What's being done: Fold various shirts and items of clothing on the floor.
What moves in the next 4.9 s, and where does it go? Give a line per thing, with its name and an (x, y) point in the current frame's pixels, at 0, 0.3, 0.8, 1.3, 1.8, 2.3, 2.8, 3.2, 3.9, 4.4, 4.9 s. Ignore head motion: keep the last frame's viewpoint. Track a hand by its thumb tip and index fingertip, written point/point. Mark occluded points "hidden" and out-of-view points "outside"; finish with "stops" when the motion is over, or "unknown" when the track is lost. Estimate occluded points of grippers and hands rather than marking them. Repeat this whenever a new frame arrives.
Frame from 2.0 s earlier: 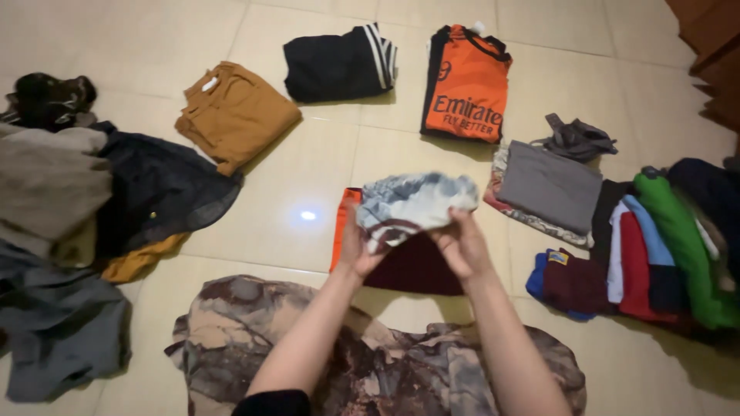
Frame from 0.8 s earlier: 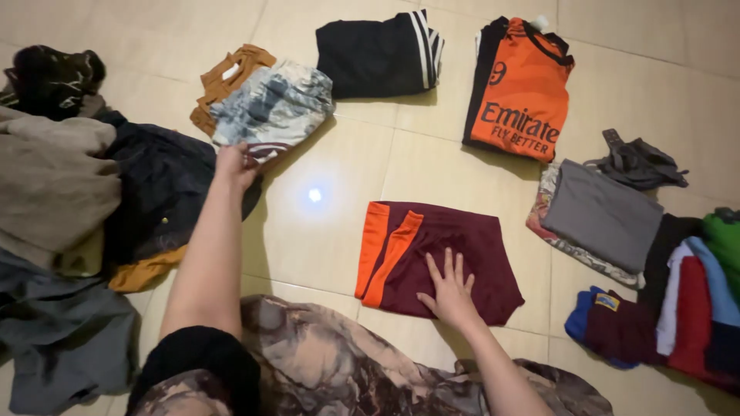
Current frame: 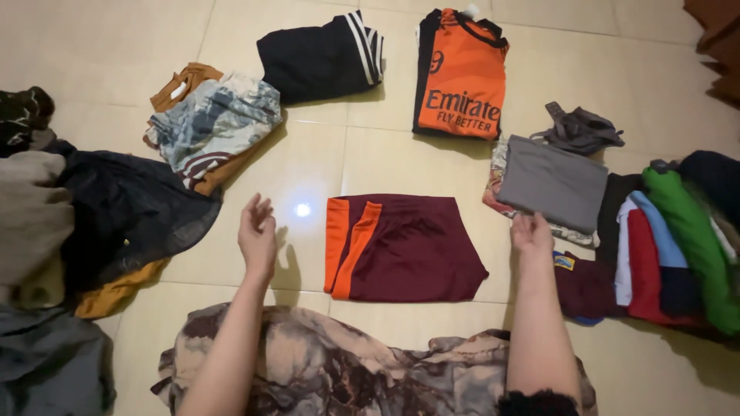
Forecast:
folded gray cloth: (553, 183) (558, 188) (514, 232) (485, 230) (504, 235) (490, 353) (432, 287) (454, 270) (454, 270) (454, 270) hidden
white comic-print shorts: (497, 185) (497, 185) (497, 185) (497, 185) (497, 185) (497, 185) (497, 185) (497, 185) (485, 165) (393, 269) (405, 241)
left hand: (269, 219)/(255, 196) (300, 236)/(296, 214) (416, 258)/(430, 264) (417, 273)/(426, 270) (412, 259)/(432, 261) (386, 261)/(408, 261) (380, 251)/(369, 242) (363, 249)/(350, 234) (404, 257)/(410, 247) (369, 232)/(397, 234) (355, 217)/(379, 222)
right hand: (537, 212)/(530, 213) (560, 202)/(552, 206) (554, 230)/(554, 230) (528, 226)/(543, 223) (513, 224)/(507, 220) (513, 292)/(480, 289) (458, 247)/(463, 231) (510, 216)/(531, 198) (516, 192)/(514, 183) (446, 270)/(460, 234) (448, 244)/(456, 227)

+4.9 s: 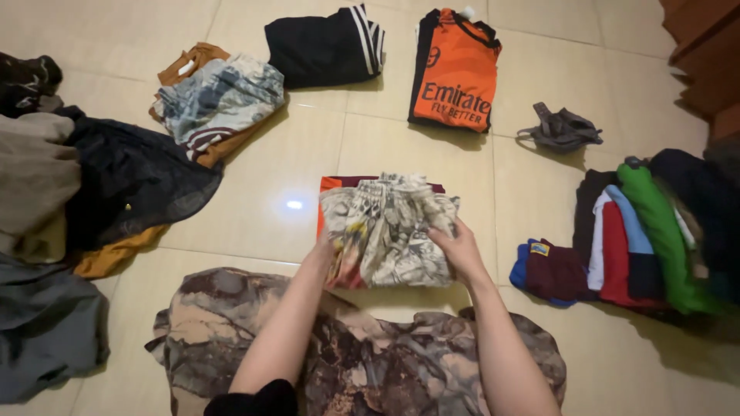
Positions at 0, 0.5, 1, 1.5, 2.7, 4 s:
maroon shorts with orange trim: (345, 183) (345, 183) (360, 202) (482, 177) (485, 183) (485, 183)
white comic-print shorts: (388, 232) (389, 230) (419, 213) (542, 184) (544, 194) (544, 194)
long black embroidered garment: (139, 181) (139, 181) (139, 181) (139, 181) (127, 177) (163, 296)
left hand: (342, 206)/(364, 212) (352, 228)/(342, 211) (331, 234)/(316, 217) (346, 240)/(324, 213) (177, 201)/(175, 205) (311, 252)/(302, 237)
right hand: (429, 235)/(437, 219) (432, 232)/(450, 205) (393, 247)/(376, 220) (504, 213)/(504, 192) (415, 272)/(431, 224) (405, 252)/(420, 224)

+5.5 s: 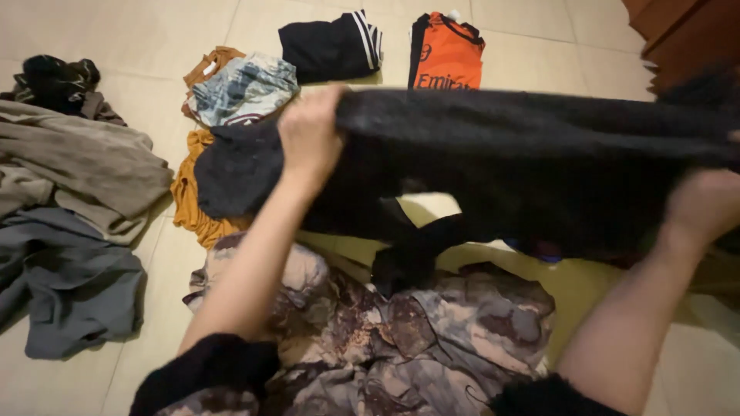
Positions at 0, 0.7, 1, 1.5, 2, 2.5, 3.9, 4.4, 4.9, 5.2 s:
long black embroidered garment: (462, 162) (373, 172) (337, 193) (337, 200) (333, 202) (317, 214) (382, 291) (402, 77) (325, 198) (330, 189)
left hand: (334, 120)/(344, 92) (243, 125)/(227, 83) (429, 273)/(420, 217) (274, 137)/(323, 167) (401, 265)/(390, 246) (387, 243)/(399, 240) (240, 334)/(286, 278) outside (192, 232)/(213, 214) (336, 235)/(346, 213)
right hand: (722, 173)/(720, 149) (544, 157)/(534, 136) (451, 168)/(441, 141) (433, 236)/(423, 220) (430, 208)/(416, 201) (417, 229)/(410, 225) (559, 342)/(540, 287) (676, 73)/(710, 26) (418, 280)/(421, 234) (373, 276)/(364, 227)

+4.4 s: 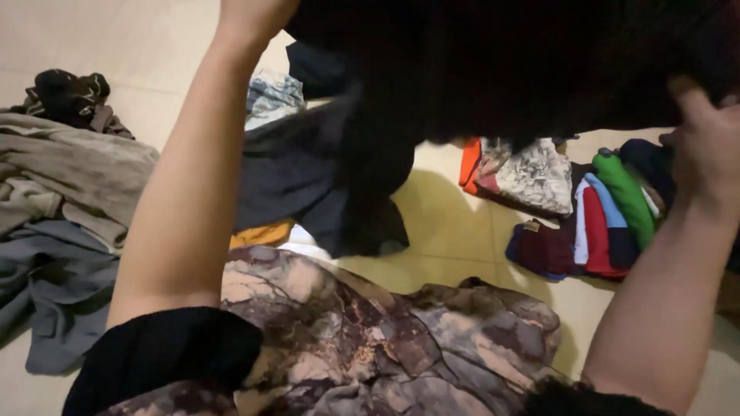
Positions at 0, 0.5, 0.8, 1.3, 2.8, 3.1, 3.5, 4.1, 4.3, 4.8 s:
long black embroidered garment: (405, 98) (327, 212) (332, 204) (326, 205) (376, 136) (376, 249) (363, 272) (366, 264) (391, 262) (403, 254)
left hand: (297, 3)/outside (193, 245)/(215, 227) (337, 250)/(347, 228) (342, 284)/(325, 274) (115, 143)/(109, 123) (209, 331)/(211, 302) (252, 349)/(258, 330) (279, 288)/(290, 276) (307, 258)/(317, 245) (284, 241)/(294, 229)
right hand: (669, 100)/(701, 57) (418, 296)/(421, 249) (374, 292)/(365, 242) (374, 306)/(364, 278) (599, 261)/(593, 209) (576, 327)/(568, 303) (400, 246)/(392, 235) (326, 229)/(328, 223) (328, 252)/(326, 248) (330, 267)/(322, 250)

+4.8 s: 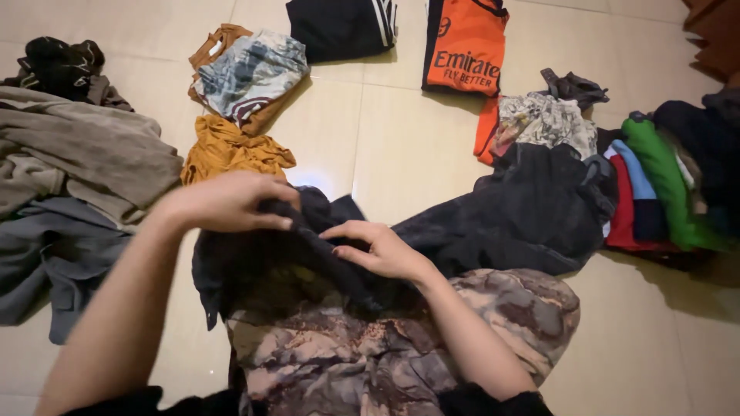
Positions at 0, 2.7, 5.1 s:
long black embroidered garment: (416, 240) (332, 162) (289, 197)
right hand: (338, 254)/(329, 236) (497, 236)/(501, 227) (560, 227)/(549, 203)

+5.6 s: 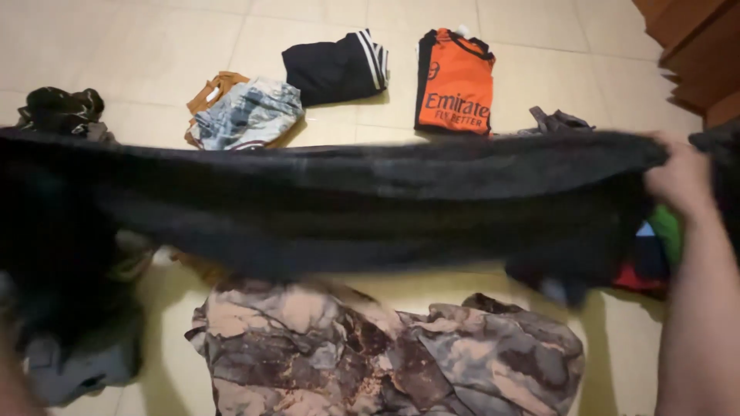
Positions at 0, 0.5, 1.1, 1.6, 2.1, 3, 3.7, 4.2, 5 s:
long black embroidered garment: (335, 206) (387, 169) (386, 225) (378, 225) (364, 228) (351, 227) (381, 230) (377, 226) (374, 218)
right hand: (651, 166)/(646, 136) (657, 233)/(654, 228) (620, 272)/(620, 269) (435, 248)/(437, 216) (436, 251)/(440, 219) (436, 251)/(441, 217) (436, 247)/(442, 212) (358, 188)/(366, 187) (403, 194)/(411, 180)

